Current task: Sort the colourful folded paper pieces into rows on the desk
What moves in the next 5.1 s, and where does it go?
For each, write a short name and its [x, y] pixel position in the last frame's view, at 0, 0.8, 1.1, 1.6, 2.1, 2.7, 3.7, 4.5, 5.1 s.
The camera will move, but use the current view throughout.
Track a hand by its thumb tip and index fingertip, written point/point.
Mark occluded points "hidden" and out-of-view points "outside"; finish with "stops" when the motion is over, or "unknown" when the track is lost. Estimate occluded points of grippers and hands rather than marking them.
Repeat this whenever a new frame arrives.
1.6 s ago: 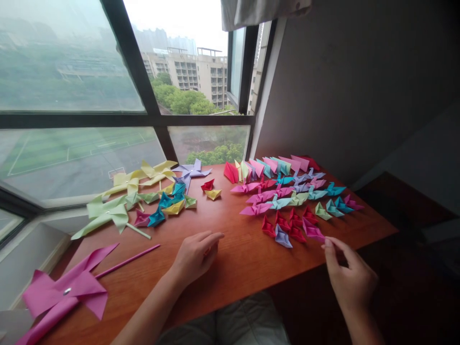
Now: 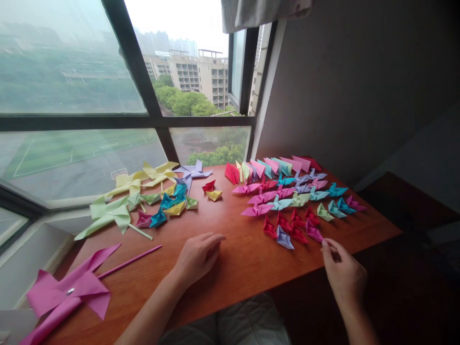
yellow paper boat: [175, 209] [175, 209] [175, 209] [175, 211] [178, 211] [221, 238] [223, 239] [334, 229] [326, 228]
left hand: [216, 245]/[226, 242] [198, 228]/[204, 223] [170, 218]/[169, 210] [168, 220]/[170, 214] [170, 221]/[173, 219] [209, 239]/[214, 242] [203, 235]/[212, 230] [206, 235]/[213, 234] [207, 236]/[214, 234]
right hand: [324, 244]/[326, 241] [241, 239]/[234, 238] [238, 238]/[231, 240] [238, 238]/[231, 240] [238, 239]/[231, 240] [235, 238]/[230, 237] [239, 242]/[234, 243] [348, 241]/[349, 239] [337, 238]/[338, 238]

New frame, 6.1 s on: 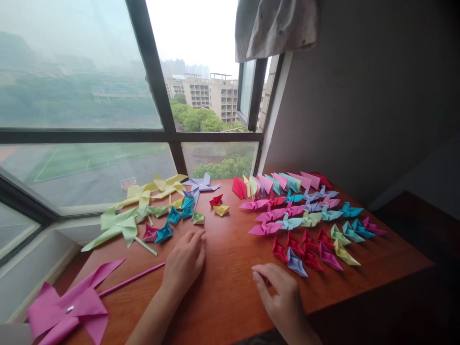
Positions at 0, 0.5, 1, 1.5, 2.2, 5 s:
light green paper boat: [198, 218] [198, 218] [198, 218] [212, 232] [231, 263] [356, 248]
left hand: [204, 243]/[208, 234] [200, 238]/[202, 225] [203, 228]/[203, 230] [202, 235]/[204, 237] [216, 260]/[224, 265] [212, 254]/[217, 252]
right hand: [260, 274]/[252, 273] [237, 271]/[230, 274] [238, 271]/[231, 273] [239, 270]/[232, 273] [244, 262]/[237, 262] [349, 259]/[350, 253]

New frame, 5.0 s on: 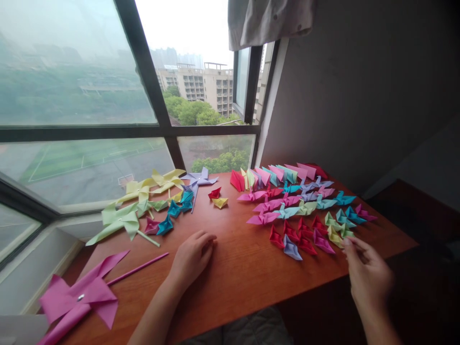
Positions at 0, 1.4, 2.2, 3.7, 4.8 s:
blue paper boat: [165, 226] [166, 226] [200, 231] [236, 254] [377, 228]
left hand: [212, 244]/[217, 242] [160, 232]/[157, 227] [188, 235]/[192, 234] [215, 251]/[222, 251] [215, 247]/[220, 249]
right hand: [339, 242]/[341, 238] [248, 260]/[242, 262] [248, 259]/[242, 261] [251, 257]/[245, 258] [396, 242]/[395, 239]

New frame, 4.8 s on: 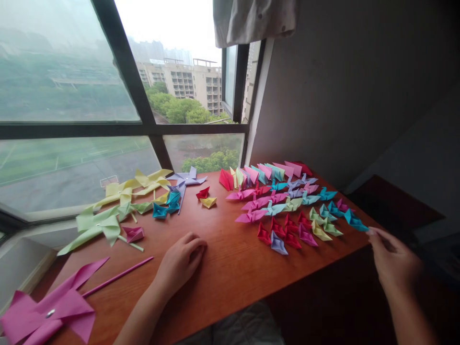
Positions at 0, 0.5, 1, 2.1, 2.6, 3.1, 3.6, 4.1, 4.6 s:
blue paper boat: [355, 221] [346, 224] stops
left hand: [203, 249]/[208, 250] [202, 249]/[209, 249] [203, 248]/[208, 249] [203, 248]/[208, 249] [203, 248]/[208, 248] [204, 248]/[208, 249] [203, 248]/[208, 248] [196, 232]/[201, 230] [200, 204]/[203, 200]
right hand: [371, 234]/[371, 230] [358, 234]/[357, 232] [356, 234]/[357, 231] [355, 233]/[354, 230] [355, 230]/[353, 227] [355, 231]/[353, 228] [358, 230]/[359, 226] [298, 230]/[296, 224] [243, 257]/[235, 256]

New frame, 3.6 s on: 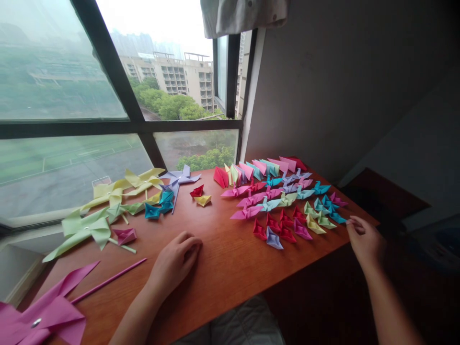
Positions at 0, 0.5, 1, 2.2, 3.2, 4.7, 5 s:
yellow paper boat: [203, 200] [203, 200] [203, 200] [209, 225] [220, 257] [347, 214] [346, 213]
left hand: [198, 248]/[203, 248] [190, 231]/[195, 229] [194, 203]/[197, 199] [196, 228]/[201, 230] [211, 256]/[220, 255] [211, 251]/[217, 249] [211, 251]/[216, 249]
right hand: [350, 223]/[351, 218] [292, 225]/[290, 219] [238, 255]/[230, 254] [238, 254]/[230, 252] [236, 256]/[229, 256] [357, 218]/[357, 220] [356, 220]/[356, 219]

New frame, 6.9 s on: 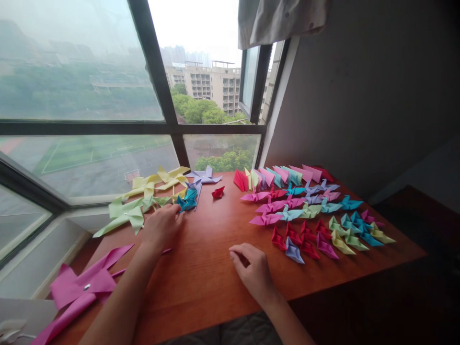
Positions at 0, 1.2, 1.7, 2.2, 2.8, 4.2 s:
blue paper boat: [183, 203] [229, 241] [231, 246] [284, 267] [289, 267] [293, 271]
left hand: [183, 213]/[180, 215] [217, 237]/[224, 237] [215, 236]/[223, 231] [218, 237]/[223, 234] stops
right hand: [234, 253]/[228, 254] [241, 247]/[237, 245] [244, 257]/[240, 258] [296, 286]/[294, 282] [301, 286]/[300, 282] [305, 293]/[303, 287]

